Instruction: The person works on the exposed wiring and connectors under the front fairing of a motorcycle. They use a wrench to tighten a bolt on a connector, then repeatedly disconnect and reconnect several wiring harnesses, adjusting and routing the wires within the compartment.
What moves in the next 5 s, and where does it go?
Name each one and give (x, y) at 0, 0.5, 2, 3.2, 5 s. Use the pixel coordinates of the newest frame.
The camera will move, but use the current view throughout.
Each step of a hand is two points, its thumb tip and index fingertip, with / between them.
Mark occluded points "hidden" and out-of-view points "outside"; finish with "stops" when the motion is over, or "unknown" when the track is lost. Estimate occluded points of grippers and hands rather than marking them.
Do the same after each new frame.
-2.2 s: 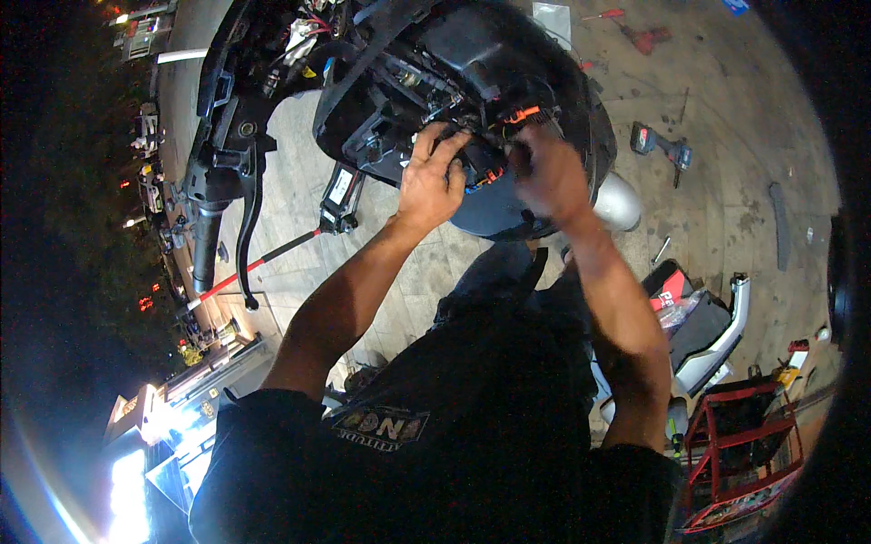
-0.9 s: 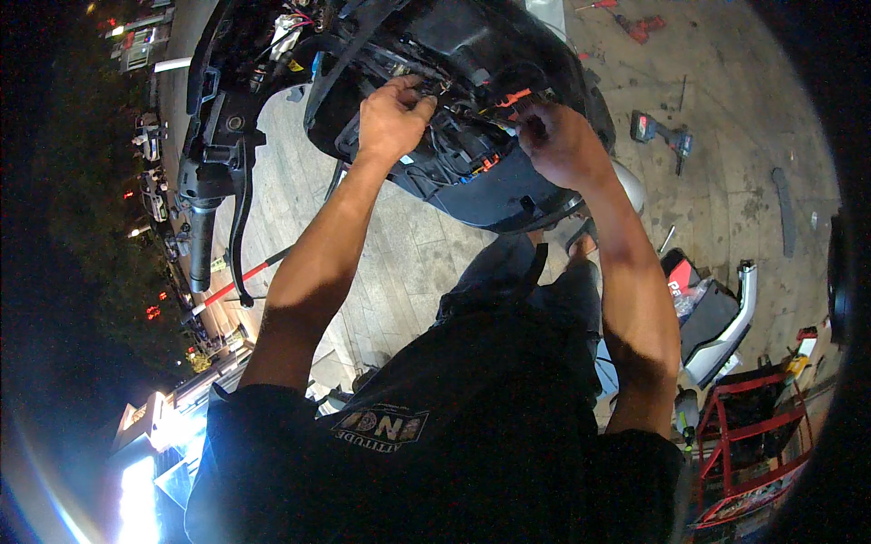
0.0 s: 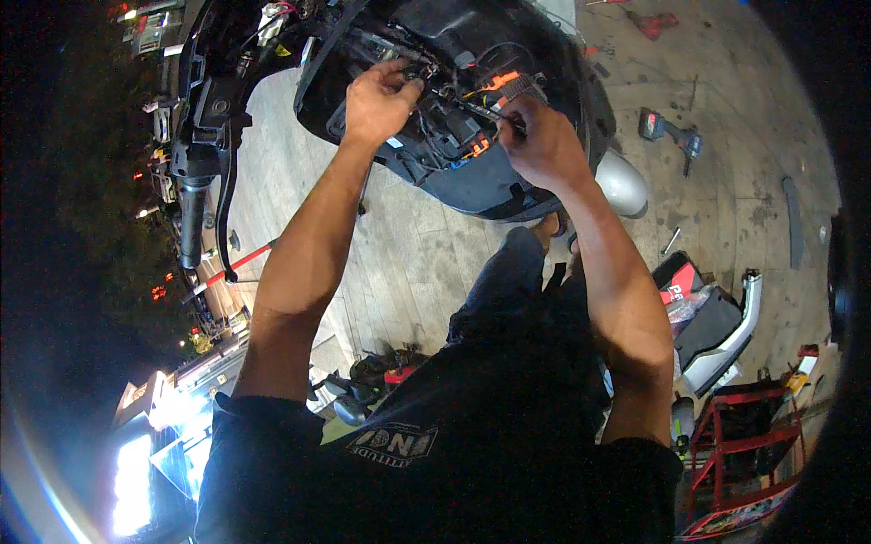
left hand: (417, 83)/(403, 67) (417, 84)/(404, 68) (395, 83)/(405, 67) (392, 84)/(401, 66) (454, 153)/(449, 111)
right hand: (506, 124)/(508, 112) (520, 137)/(523, 117) (522, 133)/(528, 126) (507, 89)/(503, 95) (520, 95)/(520, 104)

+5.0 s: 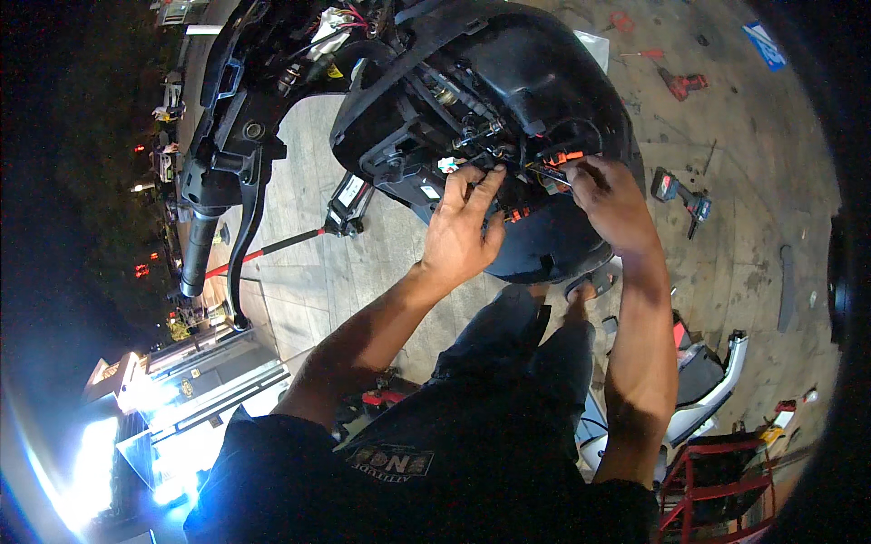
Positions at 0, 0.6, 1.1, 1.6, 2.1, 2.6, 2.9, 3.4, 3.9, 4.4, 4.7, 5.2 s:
metal wrench: (548, 174) (546, 173) (547, 174) (538, 178) (534, 181) (544, 170) (528, 180) (539, 178) (549, 170) (541, 186) (534, 188) (529, 186)
left hand: (494, 216)/(499, 172) (435, 184)/(434, 157) (431, 175)/(428, 149) (441, 170)/(442, 143) (443, 172)/(444, 143) (443, 169)/(445, 145) (443, 169)/(445, 146) (443, 170)/(446, 146) stops
right hand: (572, 168)/(568, 175) (570, 176)/(567, 173) (569, 177)/(567, 174) (564, 189)/(563, 180) (556, 200)/(557, 193) (565, 174)/(560, 168) (554, 192)/(552, 185) (565, 182)/(563, 170) (568, 158)/(561, 164) (568, 180)/(557, 185) (560, 189)/(549, 187) (550, 200)/(545, 192)

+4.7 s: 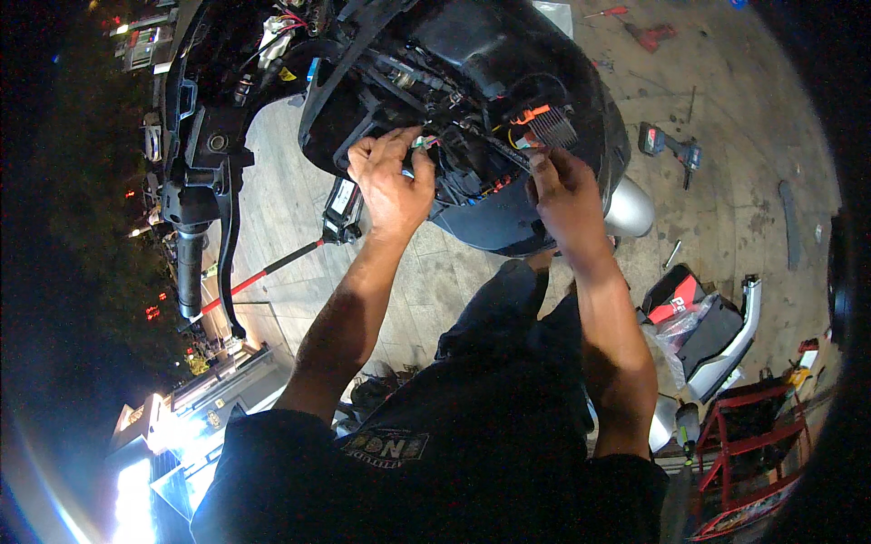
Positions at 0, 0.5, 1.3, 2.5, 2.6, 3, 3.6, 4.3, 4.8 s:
metal wrench: (509, 154) (503, 153) (502, 158) (514, 130) (516, 130) (496, 154) (514, 132) (509, 148) (514, 131)
left hand: (420, 153)/(419, 132) (420, 155)/(420, 132) (456, 130)/(419, 113) (459, 130)/(415, 107) (459, 129)/(414, 105) stops
right hand: (534, 149)/(524, 150) (526, 162)/(520, 156) (532, 176)/(521, 178) (543, 111)/(529, 121) (545, 112)/(528, 119) (526, 164)/(518, 149) (538, 116)/(526, 125) (537, 156)/(530, 144) (540, 118)/(526, 127)

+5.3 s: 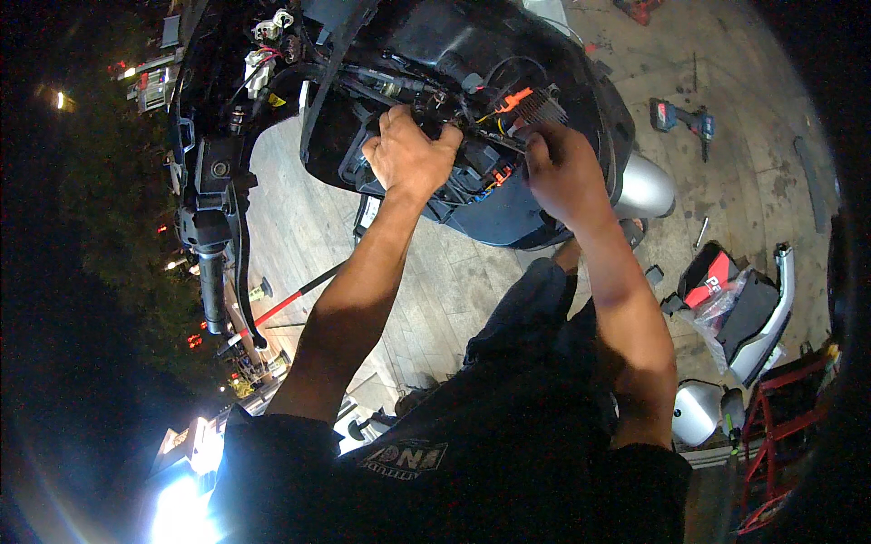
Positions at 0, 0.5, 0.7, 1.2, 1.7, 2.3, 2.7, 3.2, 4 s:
metal wrench: (502, 141) (504, 145) (498, 152) (510, 126) (506, 129) (507, 136) (509, 144) (508, 129) (507, 119)
right hand: (529, 142)/(523, 133) (533, 137)/(522, 138) (525, 167)/(518, 153) (532, 107)/(518, 117) (533, 117)/(520, 123) (533, 126)/(521, 128) (539, 139)/(528, 133) (534, 114)/(529, 111) (531, 99)/(518, 109)

